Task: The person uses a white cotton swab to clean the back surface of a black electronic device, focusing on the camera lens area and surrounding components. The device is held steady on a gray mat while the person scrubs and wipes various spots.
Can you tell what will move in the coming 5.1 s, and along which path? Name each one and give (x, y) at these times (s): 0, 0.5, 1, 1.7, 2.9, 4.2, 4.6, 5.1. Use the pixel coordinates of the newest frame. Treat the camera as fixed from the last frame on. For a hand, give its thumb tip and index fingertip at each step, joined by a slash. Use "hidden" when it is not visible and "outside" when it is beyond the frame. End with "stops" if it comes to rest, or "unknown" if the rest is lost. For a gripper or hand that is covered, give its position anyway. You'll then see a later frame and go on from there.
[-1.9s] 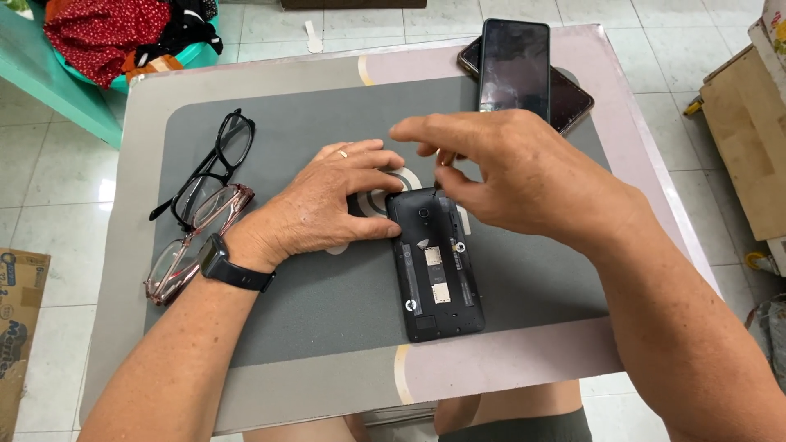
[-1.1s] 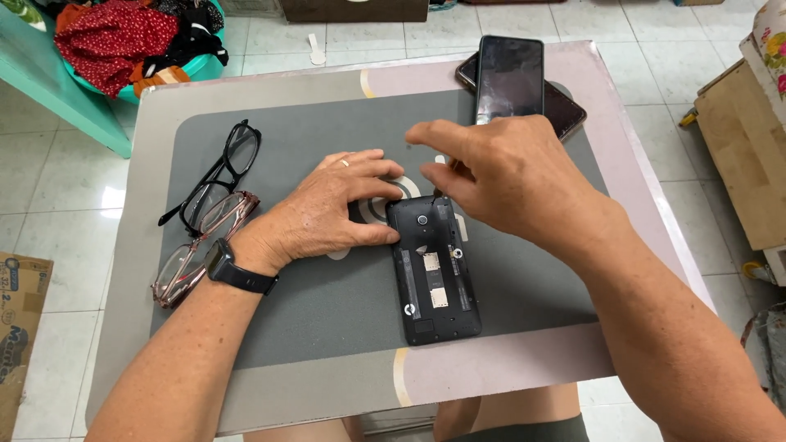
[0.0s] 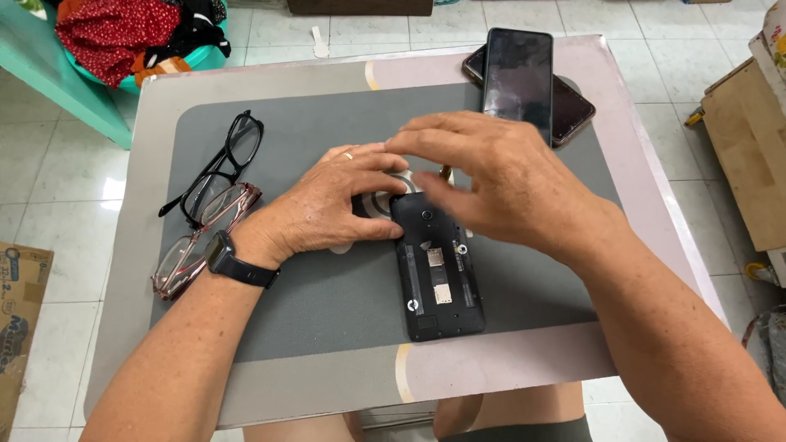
left hand: (399, 234)/(406, 200) (399, 235)/(403, 200) (398, 235)/(404, 199) (398, 236)/(404, 201) (394, 235)/(403, 201) (394, 230)/(397, 187) stops
right hand: (418, 171)/(392, 151) (436, 159)/(408, 131) (443, 151)/(413, 125) (446, 164)/(402, 130) (445, 152)/(420, 127) (441, 159)/(410, 136) (441, 160)/(409, 135) (432, 148)/(417, 119)

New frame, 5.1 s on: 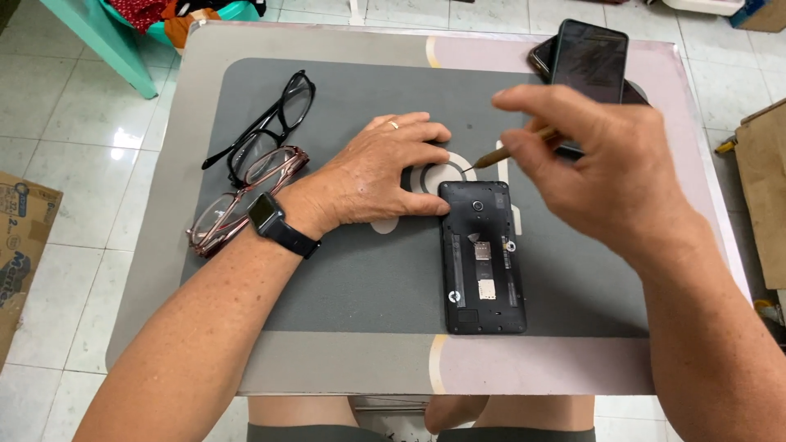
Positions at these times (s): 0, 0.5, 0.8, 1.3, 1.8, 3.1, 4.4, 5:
small brass-colored precision screwdriver: (516, 146) (495, 158) (493, 160) (491, 159) (466, 145) (468, 151) (475, 157) (466, 157)
left hand: (444, 211)/(445, 171) (445, 212)/(447, 171) (444, 213)/(446, 171) (444, 213)/(448, 173) (445, 213)/(443, 179) (443, 214)/(441, 184) (434, 206)/(443, 193) (433, 201)/(450, 189)
right hand: (507, 134)/(501, 100) (492, 154)/(473, 116) (504, 158)/(467, 122) (503, 156)/(464, 119) (456, 116)/(439, 109) (472, 144)/(428, 103) (478, 131)/(447, 109) (475, 149)/(419, 121)

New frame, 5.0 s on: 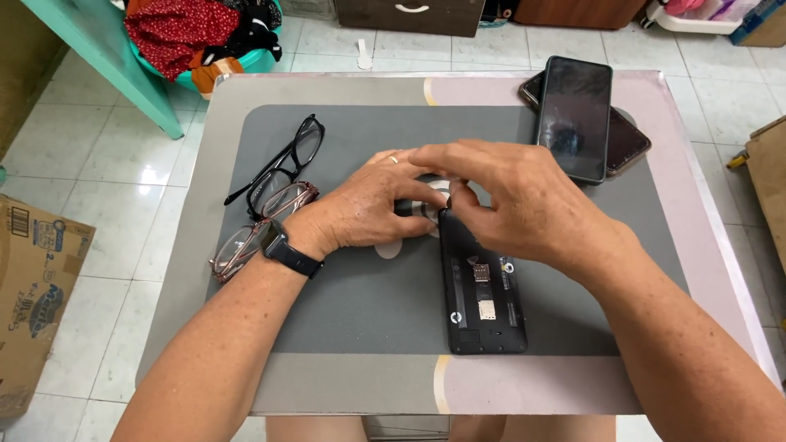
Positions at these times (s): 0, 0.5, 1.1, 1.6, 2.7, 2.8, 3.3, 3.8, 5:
small brass-colored precision screwdriver: (457, 188) (461, 184) (465, 185) (467, 188) (465, 187) (461, 189) (464, 188) (470, 188) (461, 204)
left hand: (433, 227)/(449, 216) (422, 216)/(443, 215) (424, 219)/(446, 210) (423, 217)/(444, 213) (417, 206)/(438, 214) (416, 209)/(443, 215) (408, 211)/(439, 221) (410, 213)/(438, 223) (416, 210)/(442, 219)
right hand: (465, 180)/(413, 158) (466, 177)/(423, 140) (443, 163)/(442, 140) (447, 170)/(457, 165) (471, 167)/(440, 151) (466, 179)/(422, 158) (471, 182)/(426, 153) (453, 173)/(444, 146) (460, 161)/(443, 159)

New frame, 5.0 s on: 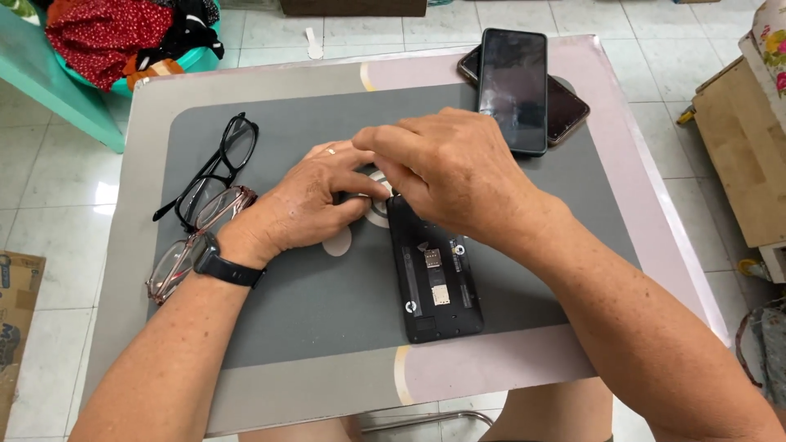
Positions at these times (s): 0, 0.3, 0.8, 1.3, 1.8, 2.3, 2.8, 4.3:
small brass-colored precision screwdriver: (397, 189) (395, 188) (393, 187) (396, 174) (394, 180) (393, 175) (396, 180) (406, 240)
left hand: (361, 200)/(389, 207) (364, 201)/(387, 209) (365, 200)/(389, 203) (364, 201)/(388, 206) (363, 203)/(388, 206) (365, 203)/(389, 200) (365, 204)/(386, 205) (386, 215)/(389, 211)
right hand: (390, 145)/(371, 145) (380, 164)/(355, 144) (406, 176)/(337, 163) (384, 165)/(352, 134) (385, 164)/(347, 139) (404, 174)/(341, 135) (394, 164)/(354, 140) (417, 202)/(379, 213)

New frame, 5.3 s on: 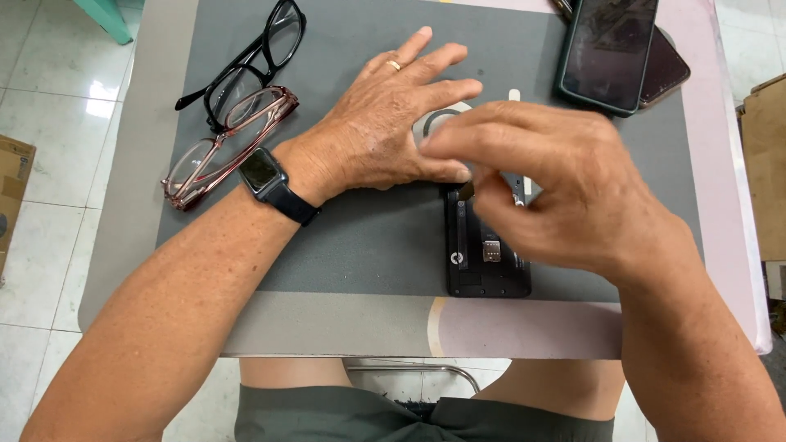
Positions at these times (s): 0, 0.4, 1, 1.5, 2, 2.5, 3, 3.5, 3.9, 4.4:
small brass-colored precision screwdriver: (476, 184) (490, 179) (484, 180) (483, 176) (483, 178) (482, 180) (482, 183) (488, 180) (486, 180) (497, 175)
left hand: (462, 182)/(479, 91) (451, 156)/(442, 143) (447, 159)/(449, 141) (445, 159)/(448, 138) (447, 155)/(449, 133) (445, 145)/(451, 129) (447, 150)/(451, 135) (456, 175)/(461, 133) (465, 169)/(465, 133) (454, 170)/(469, 123)
right hand: (496, 160)/(428, 155) (517, 172)/(434, 151) (477, 147)/(450, 137) (499, 149)/(446, 127) (489, 137)/(452, 126) (461, 142)/(441, 152) (500, 171)/(420, 152) (514, 176)/(430, 163) (509, 175)/(437, 153) (509, 155)/(443, 131)

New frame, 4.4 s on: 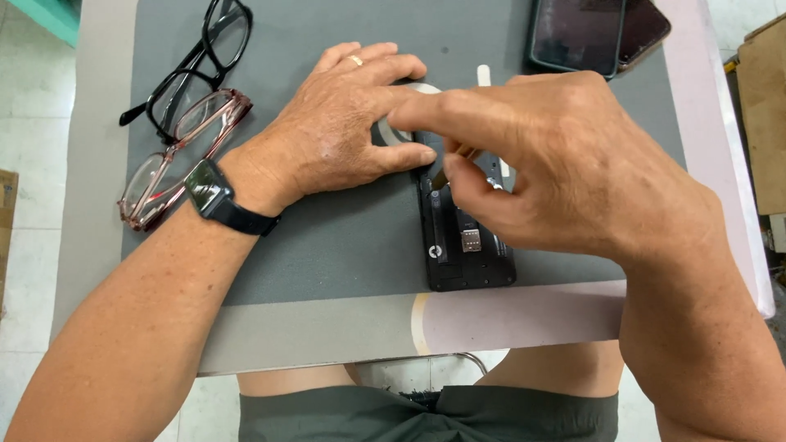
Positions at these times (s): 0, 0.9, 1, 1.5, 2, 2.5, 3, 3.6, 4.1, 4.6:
small brass-colored precision screwdriver: (457, 163) (442, 178) (439, 178) (450, 174) (455, 175) (461, 177) (455, 171) (449, 165) (460, 158) (465, 152)
left hand: (425, 159)/(437, 107) (430, 152)/(427, 125) (432, 151)/(422, 127) (431, 156)/(424, 124) (431, 155)/(428, 122) (420, 155)/(431, 114) (430, 154)/(431, 114) (429, 153)/(429, 115) (436, 156)/(435, 113) (435, 157)/(440, 101)
right hand: (470, 140)/(392, 122) (472, 144)/(412, 150) (452, 124)/(405, 140) (462, 131)/(442, 160) (453, 127)/(420, 139) (444, 164)/(400, 147) (414, 140)/(381, 121) (442, 145)/(391, 119) (416, 140)/(403, 117) (427, 144)/(402, 108)

